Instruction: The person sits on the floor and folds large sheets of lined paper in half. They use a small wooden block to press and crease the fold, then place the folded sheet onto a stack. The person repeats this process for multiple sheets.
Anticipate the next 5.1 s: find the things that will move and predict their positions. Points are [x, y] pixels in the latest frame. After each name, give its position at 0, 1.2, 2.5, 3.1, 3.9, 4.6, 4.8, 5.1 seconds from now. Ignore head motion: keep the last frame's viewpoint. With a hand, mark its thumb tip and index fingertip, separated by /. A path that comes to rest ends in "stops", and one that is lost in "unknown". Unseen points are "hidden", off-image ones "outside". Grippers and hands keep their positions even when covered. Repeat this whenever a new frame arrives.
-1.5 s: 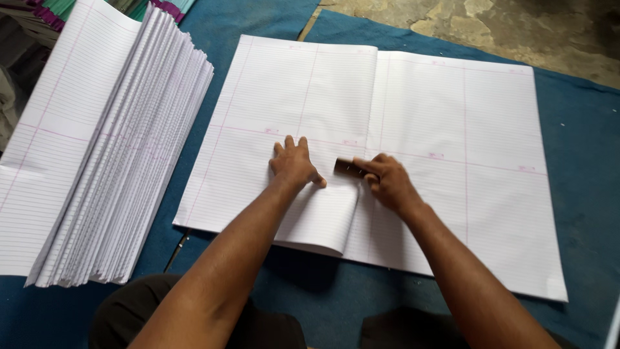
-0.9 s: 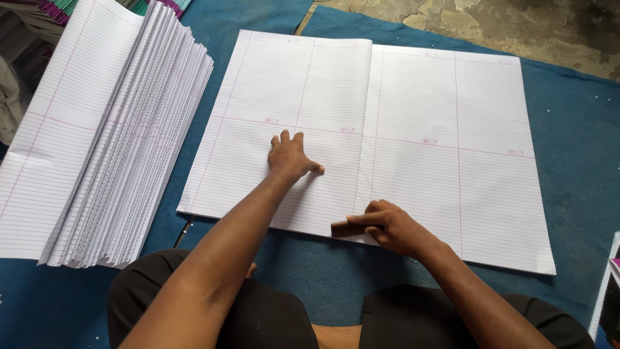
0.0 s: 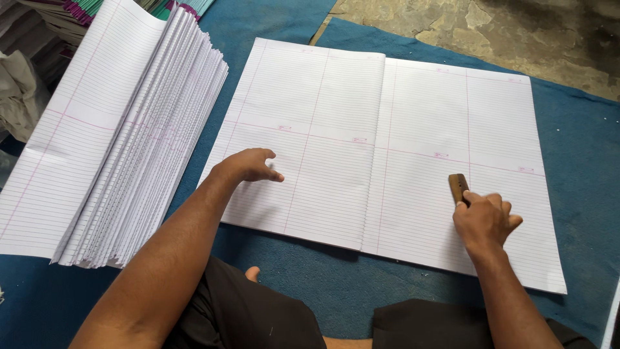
small dark wooden block: [462, 197] [466, 210] [466, 210] [466, 210] [466, 210] [469, 211] [471, 208] [418, 171]
folded lined paper sheets: [300, 139] [320, 146] [333, 146] [328, 137] [325, 142] stops
left hand: [283, 179]/[270, 155] [264, 150]/[247, 142] [273, 144]/[274, 144] [285, 147]/[279, 147] [287, 144]/[292, 143] [305, 178]/[314, 136] stops
right hand: [459, 208]/[466, 197] [395, 152]/[393, 161] [333, 160]/[351, 134] [313, 159]/[333, 134] [321, 153]/[336, 133] [461, 209]/[479, 207] [463, 211]/[481, 207] [424, 183]/[426, 179]

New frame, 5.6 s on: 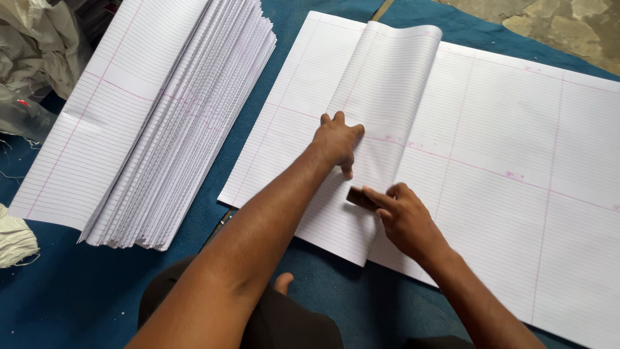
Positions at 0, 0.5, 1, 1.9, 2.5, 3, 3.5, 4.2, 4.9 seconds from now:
small dark wooden block: [368, 202] [403, 104] [438, 33] [406, 141] [383, 263] [470, 224] outside outside outside
folded lined paper sheets: [370, 141] [369, 138] [367, 130] [370, 141] [364, 139] [361, 138] [357, 136] [453, 144] [419, 162]
left hand: [349, 179]/[361, 134] [344, 178]/[357, 134] [342, 175]/[355, 133] [349, 180]/[353, 128] [347, 162]/[349, 147] [391, 185]/[380, 146] [377, 153]/[376, 135] [454, 118]/[449, 111] [383, 155]/[378, 147]
right hand: [378, 213]/[364, 191] [411, 125]/[404, 105] [440, 53]/[447, 34] [408, 150]/[401, 130] [386, 259]/[366, 243] [466, 225]/[447, 198] outside [552, 194]/[558, 190] [443, 195]/[456, 190]

